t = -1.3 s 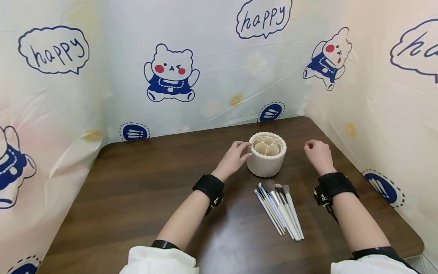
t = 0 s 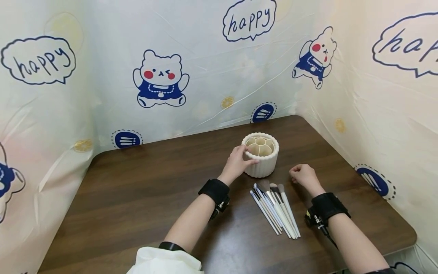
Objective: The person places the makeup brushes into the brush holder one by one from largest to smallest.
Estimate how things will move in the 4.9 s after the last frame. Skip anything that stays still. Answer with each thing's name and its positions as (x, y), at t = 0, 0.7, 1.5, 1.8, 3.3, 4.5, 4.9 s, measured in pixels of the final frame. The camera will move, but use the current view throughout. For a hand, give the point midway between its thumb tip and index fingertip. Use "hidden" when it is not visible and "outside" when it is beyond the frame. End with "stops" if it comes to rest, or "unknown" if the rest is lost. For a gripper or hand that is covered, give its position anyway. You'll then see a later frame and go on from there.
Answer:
cream ribbed brush holder: (260, 155) (253, 157) (230, 162) (224, 166) (197, 183) stops
large fluffy dark powder brush: (275, 207) (275, 207) (275, 207) (275, 207) (274, 209) (268, 190) (265, 179)
left hand: (248, 157) (240, 159) (216, 165) (210, 168) (180, 191) stops
right hand: (285, 174) (267, 187) (264, 197) (263, 197) (259, 198) (257, 180) (253, 169)

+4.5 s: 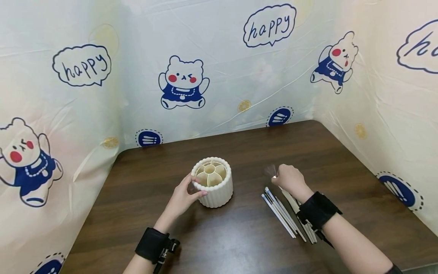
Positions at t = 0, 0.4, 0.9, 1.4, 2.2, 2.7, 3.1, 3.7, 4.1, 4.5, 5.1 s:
large fluffy dark powder brush: (284, 193) (280, 182) (276, 174) (272, 166) (262, 148) (246, 134) (233, 131) (212, 136) (209, 142) (206, 148) (206, 158)
left hand: (197, 188) (197, 188) (197, 188) (195, 186) (192, 180) stops
right hand: (274, 180) (270, 170) (265, 162) (261, 153) (252, 137) (238, 125) (225, 121) (204, 126) (200, 132) (197, 139) (199, 154)

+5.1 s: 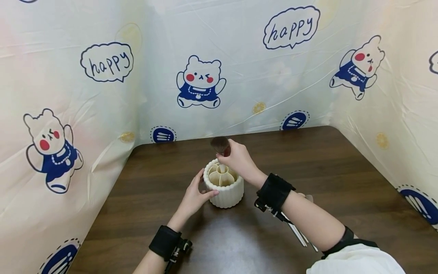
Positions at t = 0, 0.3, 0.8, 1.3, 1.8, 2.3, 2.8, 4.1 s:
right hand: (214, 154) (215, 159) (214, 166) (213, 167) (214, 166) (217, 165) (218, 166) (271, 160)

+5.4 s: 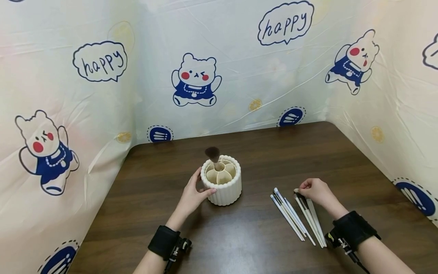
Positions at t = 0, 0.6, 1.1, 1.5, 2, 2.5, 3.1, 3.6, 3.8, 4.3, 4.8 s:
round tan-tipped makeup brush: (311, 218) (311, 217) (310, 216) (310, 216) (310, 211) (309, 197) (300, 161) (282, 141) (272, 135) (244, 135) (232, 146)
right hand: (295, 192) (298, 200) (299, 202) (300, 201) (301, 198) (299, 186) (292, 149) (277, 129) (267, 125) (239, 126) (225, 138)

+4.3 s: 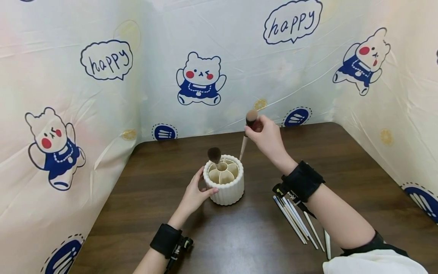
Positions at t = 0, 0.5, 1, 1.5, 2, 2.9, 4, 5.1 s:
round tan-tipped makeup brush: (246, 135) (234, 146) (231, 153) (231, 156) (231, 156) (231, 157) (227, 155) (227, 155)
right hand: (242, 127) (228, 138) (225, 151) (227, 157) (226, 158) (226, 158) (257, 152) (311, 177)

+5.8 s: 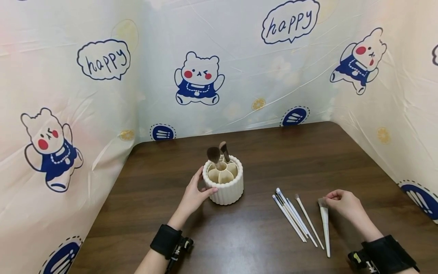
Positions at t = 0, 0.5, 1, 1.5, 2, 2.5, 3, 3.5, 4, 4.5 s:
flat gray-brown makeup brush: (326, 226) (326, 226) (329, 228) (332, 226) (333, 214) (327, 185) (304, 161) (286, 145) (260, 137) (240, 145)
right hand: (321, 200) (319, 207) (320, 212) (321, 211) (322, 196) (318, 169) (297, 146) (276, 130) (252, 124) (234, 134)

